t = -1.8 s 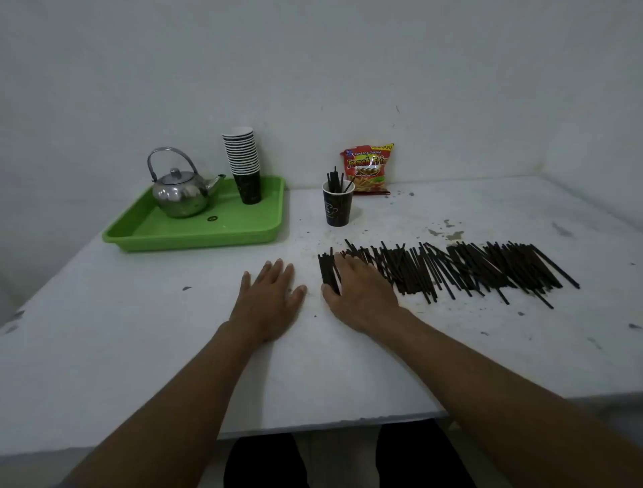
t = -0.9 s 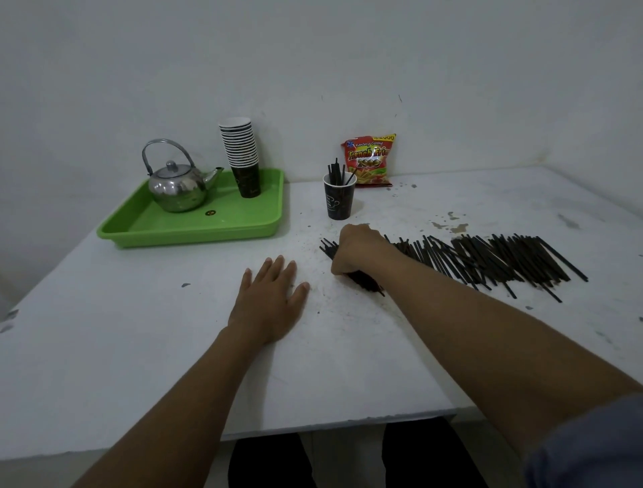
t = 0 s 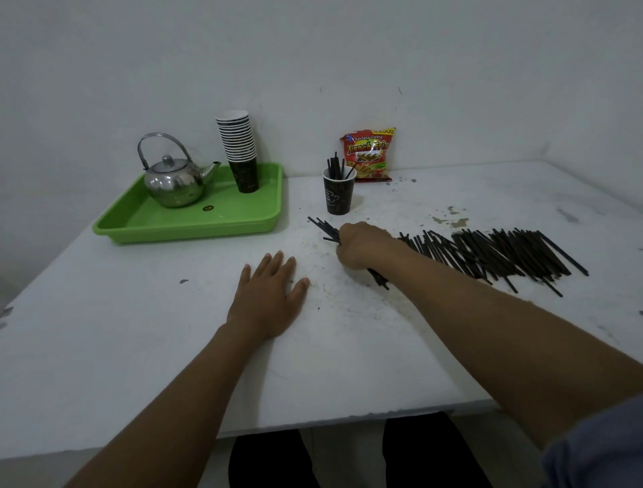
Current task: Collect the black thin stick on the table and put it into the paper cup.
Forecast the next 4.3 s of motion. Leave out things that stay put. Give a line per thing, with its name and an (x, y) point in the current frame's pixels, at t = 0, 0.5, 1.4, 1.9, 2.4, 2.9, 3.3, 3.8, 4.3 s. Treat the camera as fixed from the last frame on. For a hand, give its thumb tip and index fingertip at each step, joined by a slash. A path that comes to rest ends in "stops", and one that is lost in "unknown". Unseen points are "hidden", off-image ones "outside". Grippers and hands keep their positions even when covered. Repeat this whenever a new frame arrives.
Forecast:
bunch of thin black sticks: (350, 252) (366, 194) (352, 249) (353, 247) (365, 229) (370, 155) (356, 146) (345, 164) (338, 175)
left hand: (303, 279)/(292, 255) (324, 273)/(351, 284) (331, 281)/(358, 288) (331, 277)/(359, 285) (328, 264)/(352, 274) (339, 197)/(309, 185) (350, 200)/(334, 175) (348, 198)/(332, 177) (346, 199)/(331, 179)
right hand: (342, 247)/(346, 241) (341, 170)/(357, 201) (321, 209)/(328, 216) (330, 217)/(325, 201) (341, 182)/(358, 207) (374, 106)/(371, 133) (361, 97)/(358, 121) (343, 125)/(332, 147) (342, 134)/(345, 123)

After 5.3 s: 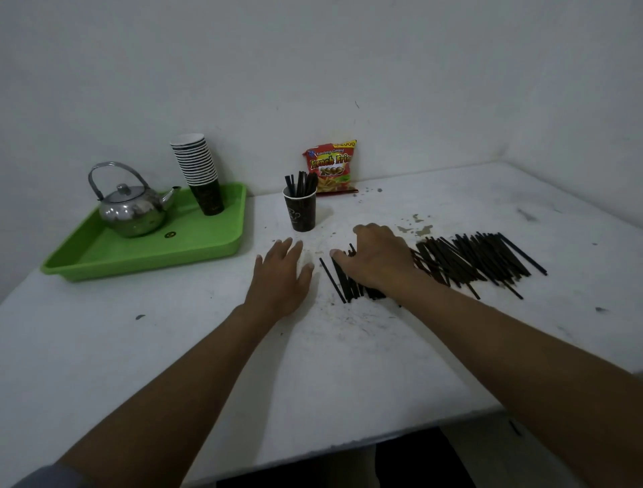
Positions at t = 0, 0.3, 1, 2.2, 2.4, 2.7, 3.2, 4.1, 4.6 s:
bunch of thin black sticks: (349, 277) (349, 277) (352, 277) (357, 267) (355, 261) (354, 247) (335, 208) (339, 263) (337, 262)
left hand: (308, 262)/(299, 238) (312, 283)/(301, 258) (317, 289)/(304, 263) (318, 290)/(304, 264) (317, 289)/(304, 264) (316, 289)/(304, 265) (311, 279)/(336, 286) (320, 289)/(347, 297) (317, 286)/(346, 294)
right hand: (332, 247)/(357, 233) (325, 278)/(354, 264) (350, 278)/(354, 266) (350, 267)/(351, 254) (355, 263)/(354, 255) (343, 244)/(347, 240) (316, 182)/(328, 212) (311, 208)/(317, 231) (307, 220)/(321, 243)

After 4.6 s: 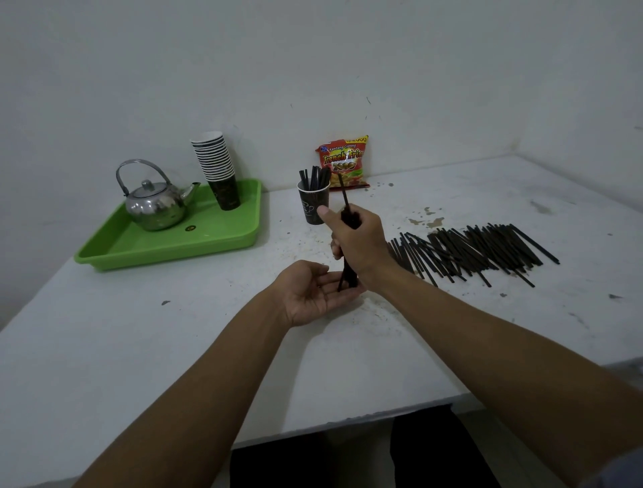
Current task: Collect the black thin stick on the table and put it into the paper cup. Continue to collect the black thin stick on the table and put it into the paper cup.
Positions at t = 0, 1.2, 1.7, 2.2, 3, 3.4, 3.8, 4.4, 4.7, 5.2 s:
bunch of thin black sticks: (351, 248) (352, 241) (342, 172) (326, 158) (315, 179) (316, 184) hidden hidden hidden hidden
left hand: (332, 273)/(359, 281) (323, 271)/(348, 280) (304, 205)/(308, 211) (324, 207)/(308, 185) (324, 206)/(309, 187) (326, 209)/(300, 190) (326, 225)/(291, 205) (353, 261)/(344, 243) (363, 267)/(346, 244) (364, 268)/(347, 245)
right hand: (322, 209)/(336, 230) (331, 197)/(341, 225) (341, 128)/(336, 156) (324, 119)/(316, 142) (311, 141)/(308, 137) (320, 150)/(312, 158) (353, 184)/(352, 186) (365, 266)/(406, 245) (381, 263)/(399, 266) (404, 260)/(408, 257)

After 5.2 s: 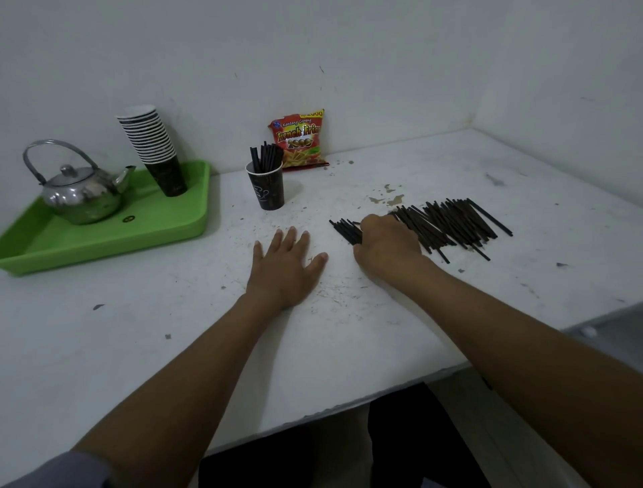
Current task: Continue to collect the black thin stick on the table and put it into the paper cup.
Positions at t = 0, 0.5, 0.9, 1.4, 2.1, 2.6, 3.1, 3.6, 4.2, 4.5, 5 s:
bunch of thin black sticks: (362, 242) (372, 246) (369, 250) (351, 218) (340, 168) (341, 204) (344, 212) (343, 221) (327, 184) (299, 137) (272, 139)
left hand: (323, 253)/(305, 228) (323, 253)/(305, 228) (323, 252)/(306, 229) (320, 253)/(305, 231) (317, 261)/(344, 271) (320, 266)/(346, 276) (320, 266)/(346, 276) (318, 260)/(345, 268) (288, 223)/(309, 232) (264, 189)/(257, 192) (280, 191)/(264, 171)
right hand: (364, 241)/(368, 238) (370, 248)/(368, 239) (368, 251)/(367, 246) (343, 213)/(346, 214) (309, 147)/(340, 178) (310, 166)/(326, 194) (312, 176)/(340, 198) (314, 179)/(326, 207) (312, 142)/(324, 173) (296, 98)/(289, 134) (264, 106)/(254, 130)

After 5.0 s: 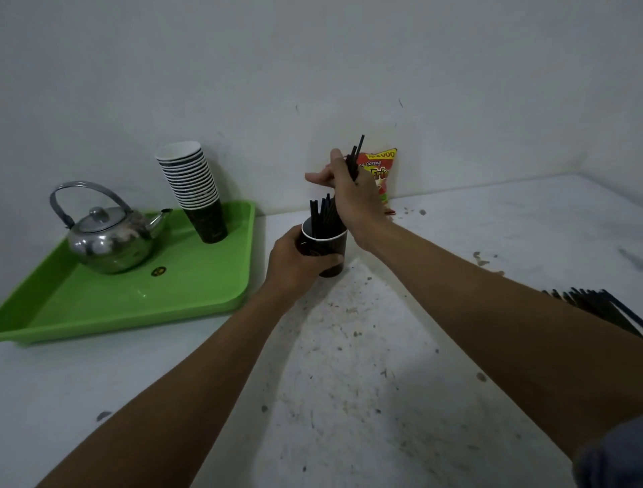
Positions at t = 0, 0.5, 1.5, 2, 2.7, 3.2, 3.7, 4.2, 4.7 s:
bunch of thin black sticks: (340, 196) (326, 217) (328, 220) hidden hidden hidden hidden hidden hidden
bunch of thin black sticks: hidden hidden hidden hidden (528, 340) (533, 349) (540, 355) (534, 349) (548, 310)
left hand: (341, 260)/(320, 228) (339, 256)/(313, 229) (344, 259)/(284, 225) (416, 301)/(382, 251) (461, 355)/(430, 310) (464, 361)/(431, 312) (465, 361)/(432, 312) (465, 362)/(432, 312) (458, 351)/(446, 323)
right hand: (333, 153)/(317, 183) (312, 171)/(338, 150) (349, 195)/(342, 183) (444, 262)/(449, 232) (492, 356)/(519, 328) (539, 348)/(546, 348) (539, 357)/(526, 333) (533, 354)/(525, 339) (503, 277)/(525, 308)

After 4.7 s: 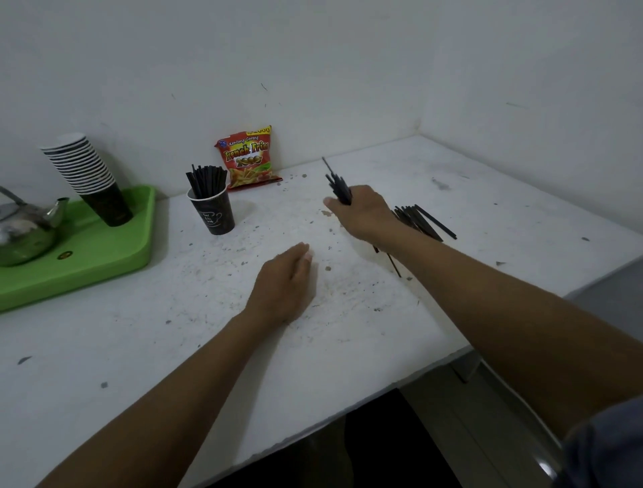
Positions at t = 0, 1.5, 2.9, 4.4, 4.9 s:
bunch of thin black sticks: (359, 213) (328, 232) (237, 172) (206, 186) (209, 182)
left hand: (306, 251)/(305, 240) (294, 273)/(323, 282) (208, 220)/(197, 224) (229, 216)/(209, 204) (227, 205)/(183, 178)
right hand: (327, 196)/(341, 213) (302, 186)/(322, 209) (235, 126)/(227, 162) (206, 168)/(205, 165) (233, 171)/(233, 147)

